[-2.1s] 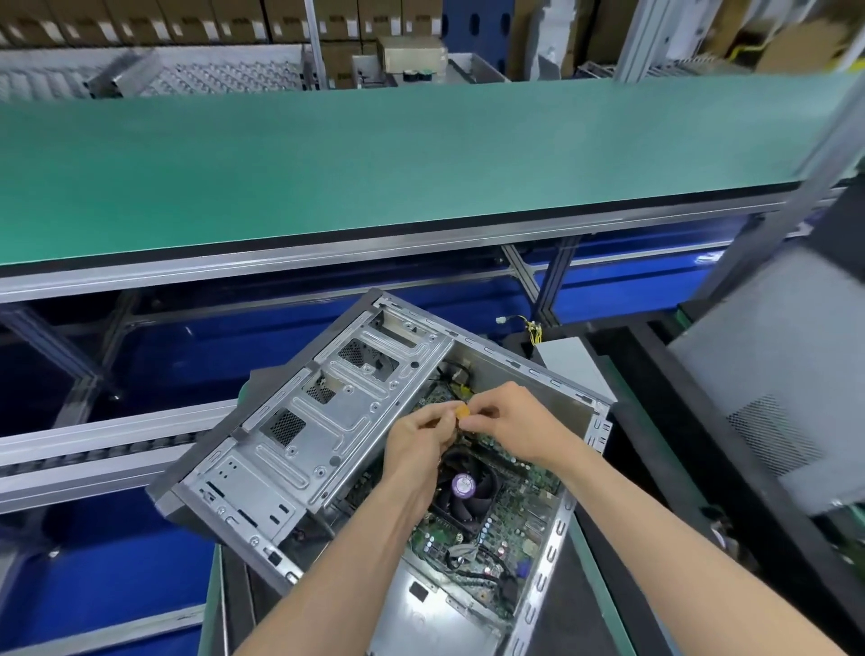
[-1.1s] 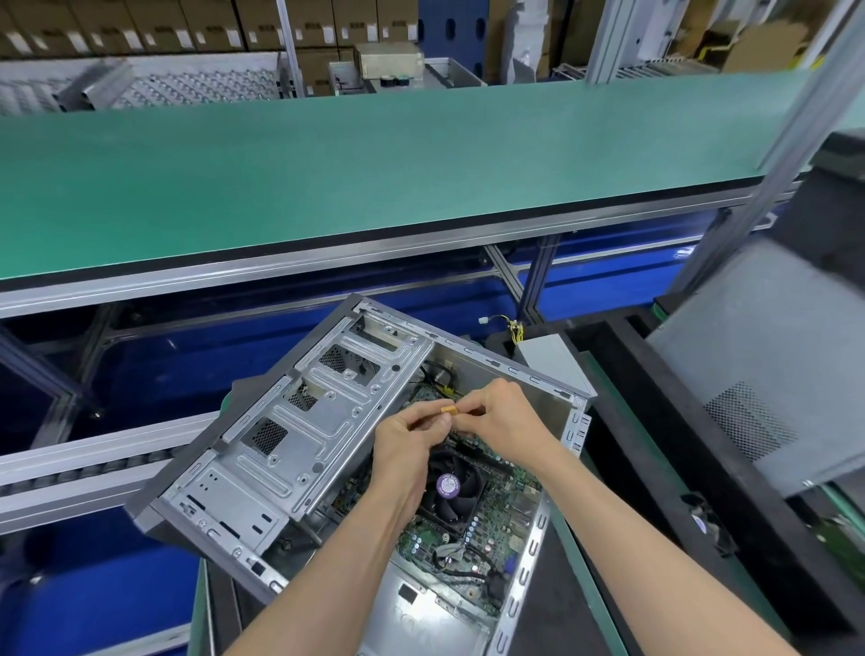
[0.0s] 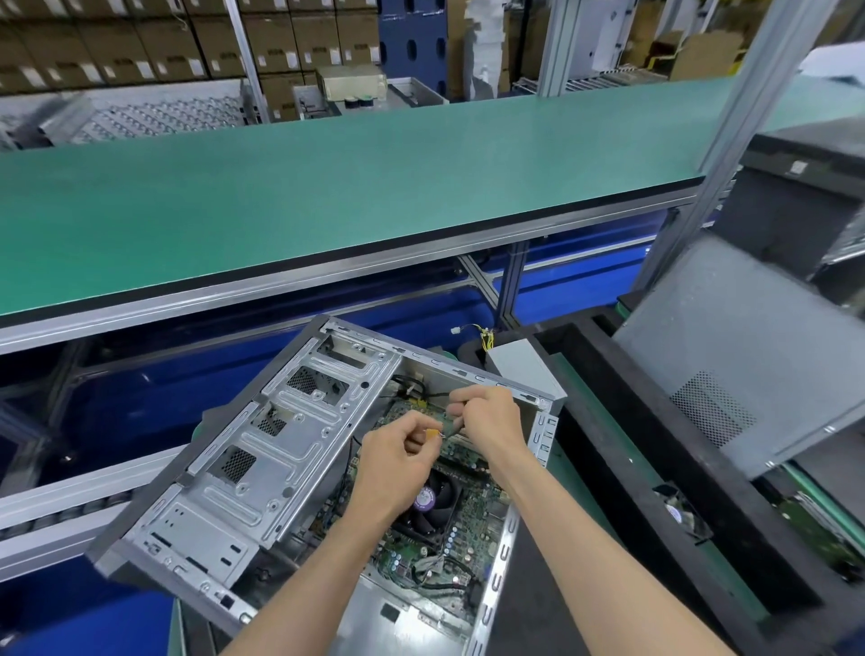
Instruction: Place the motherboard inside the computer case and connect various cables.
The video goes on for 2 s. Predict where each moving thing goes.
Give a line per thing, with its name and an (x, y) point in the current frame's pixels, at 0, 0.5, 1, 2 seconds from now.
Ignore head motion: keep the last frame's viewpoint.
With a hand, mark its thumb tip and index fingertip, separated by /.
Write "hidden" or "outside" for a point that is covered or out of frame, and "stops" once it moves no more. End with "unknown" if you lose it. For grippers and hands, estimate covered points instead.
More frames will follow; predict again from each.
black cable with orange connector: (435, 431) (446, 437) (441, 418) (459, 438)
left hand: (439, 437)/(445, 435) (451, 429)/(439, 418) (435, 435)/(441, 409) (465, 449)/(461, 442)
right hand: (471, 417)/(447, 400) (466, 415)/(441, 392) (450, 417)/(441, 404) (459, 404)/(442, 386)

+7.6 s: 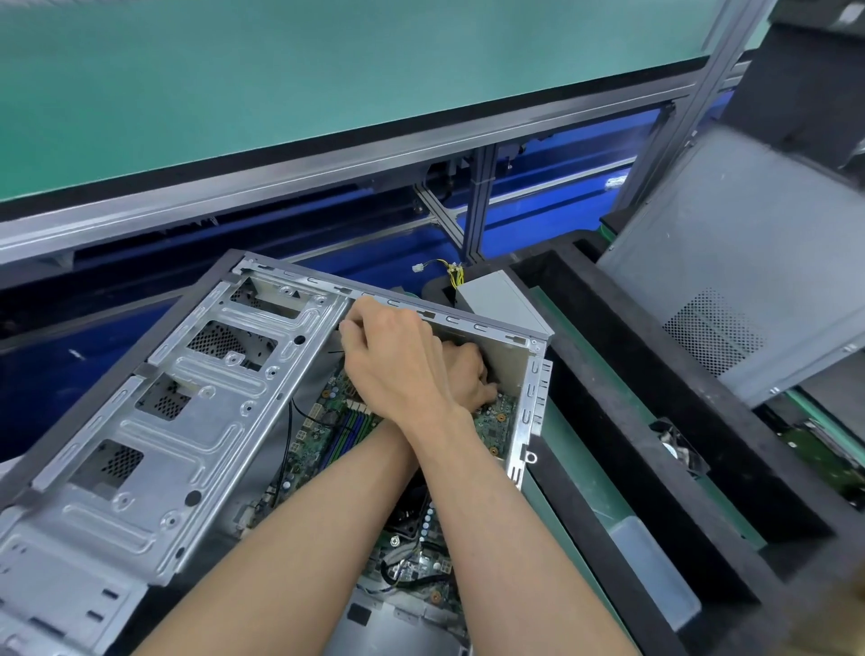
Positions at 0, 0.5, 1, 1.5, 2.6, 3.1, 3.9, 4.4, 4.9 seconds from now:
open metal computer case: (277, 473) (277, 473) (277, 473) (311, 495) (308, 451) (316, 442) stops
green motherboard with CPU fan: (406, 494) (406, 494) (406, 494) (405, 472) (377, 479) (377, 471) stops
right hand: (348, 317)/(356, 336) (351, 320)/(357, 335) (356, 335)/(343, 336) (412, 310)/(380, 265) (467, 350)/(465, 344) (337, 496)/(326, 428) (344, 544)/(324, 433) stops

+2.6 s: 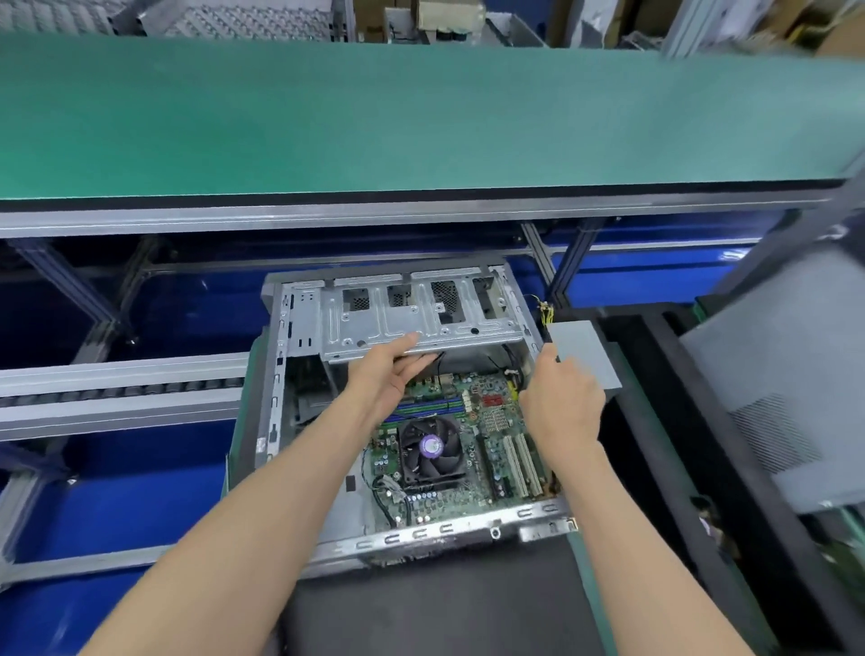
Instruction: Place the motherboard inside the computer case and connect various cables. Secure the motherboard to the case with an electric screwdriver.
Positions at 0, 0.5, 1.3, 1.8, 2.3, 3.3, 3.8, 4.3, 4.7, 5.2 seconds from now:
left hand: (418, 340)/(412, 338) (400, 382)/(401, 373) (423, 392)/(401, 379) (423, 390)/(401, 377) (394, 399)/(395, 375) (589, 398)/(597, 394) (633, 466)/(641, 467) (602, 490)/(606, 482) (602, 498)/(607, 486) (625, 473)/(606, 467)
right hand: (547, 376)/(547, 371) (427, 448)/(426, 400) (417, 487)/(419, 404) (416, 485)/(420, 401) (415, 486)/(417, 402) (625, 417)/(621, 392) (666, 509)/(657, 494) (637, 550)/(624, 527) (634, 545)/(618, 526) (633, 526)/(616, 520)

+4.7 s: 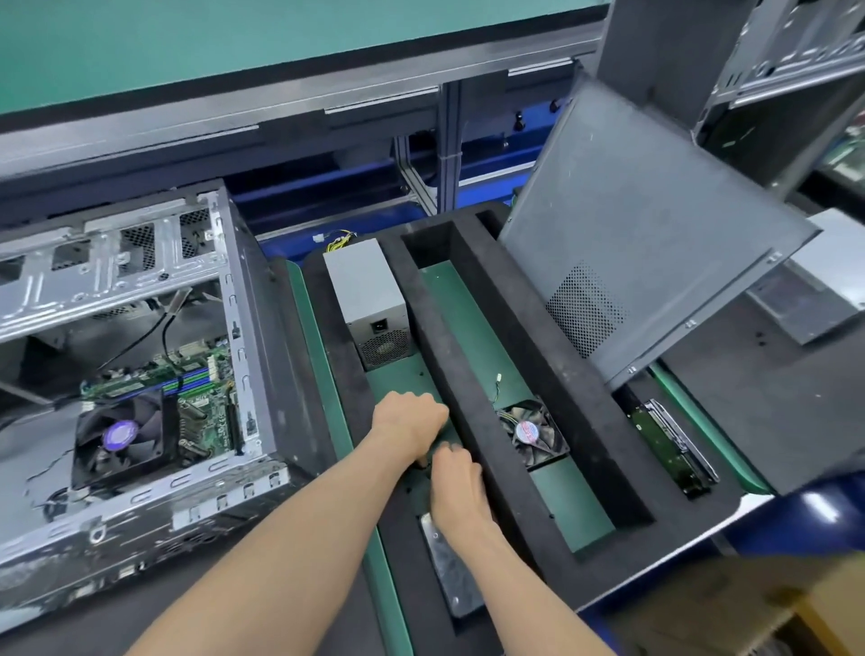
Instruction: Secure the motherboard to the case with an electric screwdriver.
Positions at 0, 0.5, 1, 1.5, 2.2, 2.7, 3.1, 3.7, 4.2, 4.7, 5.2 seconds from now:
small black screws: hidden hidden hidden hidden (396, 394) (368, 410) (364, 412) (367, 411) (361, 407) stops
left hand: (417, 432)/(426, 418) (437, 398)/(423, 398) (404, 368)/(412, 369) (416, 373)/(419, 366) (362, 346)/(410, 320) (343, 360)/(380, 338) (340, 364)/(369, 341) (342, 364)/(375, 342) (336, 365)/(374, 339) (319, 355)/(351, 330) (323, 354)/(355, 331)
right hand: (452, 474)/(438, 458) (441, 454)/(429, 453) (435, 453)/(422, 453) (432, 450)/(421, 449) (404, 389)/(402, 361) (427, 459)/(424, 453) (441, 473)/(430, 465) (428, 472)/(423, 479) (365, 397)/(355, 390) (411, 416)/(404, 402) (411, 419)/(395, 415)

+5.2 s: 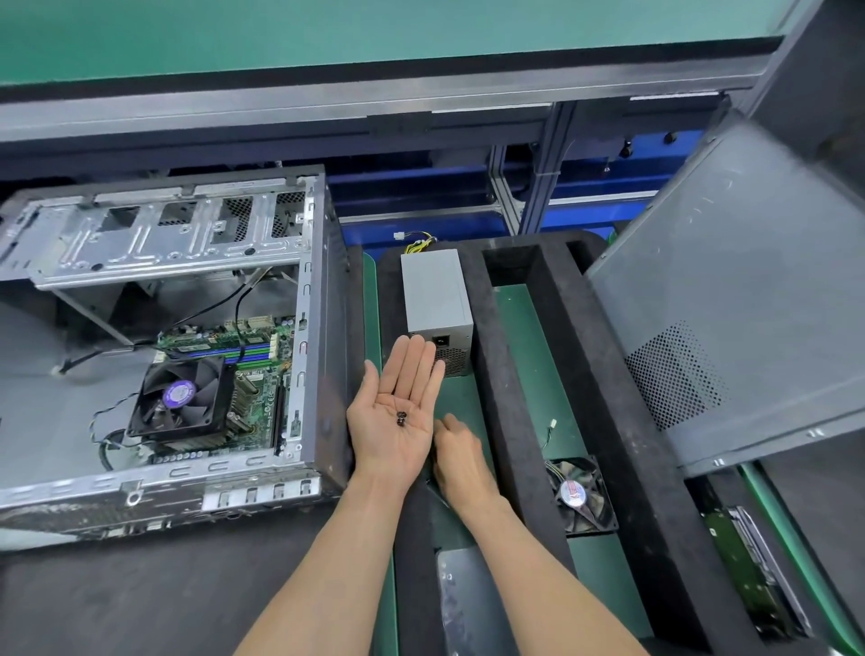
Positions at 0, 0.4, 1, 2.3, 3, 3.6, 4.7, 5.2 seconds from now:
small black screws: (401, 418) (403, 417) (431, 367) outside outside outside outside (26, 339)
left hand: (379, 360)/(416, 344) (379, 360)/(420, 347) (397, 301)/(449, 275) outside outside outside outside (32, 331)/(90, 262)
right hand: (450, 445)/(435, 436) (451, 414)/(446, 419) (453, 351)/(447, 346) outside outside outside unknown

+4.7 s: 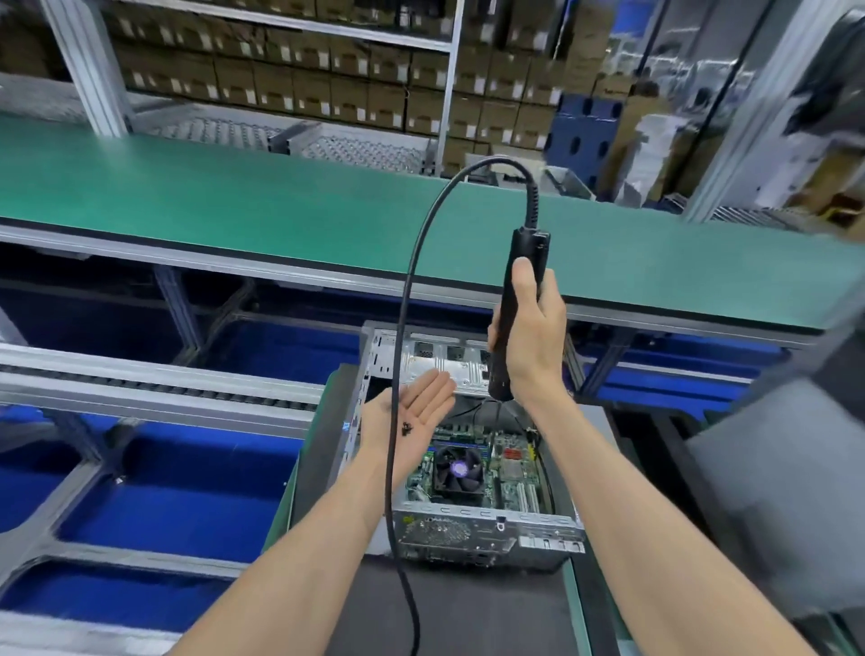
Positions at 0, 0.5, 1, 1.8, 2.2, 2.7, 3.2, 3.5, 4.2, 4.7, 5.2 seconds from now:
small black screws: (407, 429) (423, 419) (420, 421) (419, 421) (418, 421) hidden hidden hidden hidden hidden hidden
black corded electric screwdriver: (518, 314) (513, 269) (478, 272) (488, 274) (494, 270) (505, 265) (505, 259) (504, 264) (505, 260) (499, 262) (497, 265)
left hand: (411, 388)/(440, 381) (438, 417)/(453, 383) (429, 420)/(451, 385) (431, 420)/(448, 384) (429, 422)/(451, 385) (441, 397)/(444, 399) (430, 391)/(439, 389) (425, 387)/(434, 385) (437, 400)/(441, 390) (426, 389)/(436, 389) (427, 388)/(437, 393)
right hand: (519, 258)/(511, 288) (517, 218)/(508, 245) (456, 236)/(463, 256) (467, 237)/(474, 254) (475, 233)/(481, 249) (486, 227)/(492, 243) (487, 220)/(493, 238) (490, 226)/(492, 239) (486, 222)/(490, 236) (481, 228)/(486, 246) (478, 231)/(482, 247)

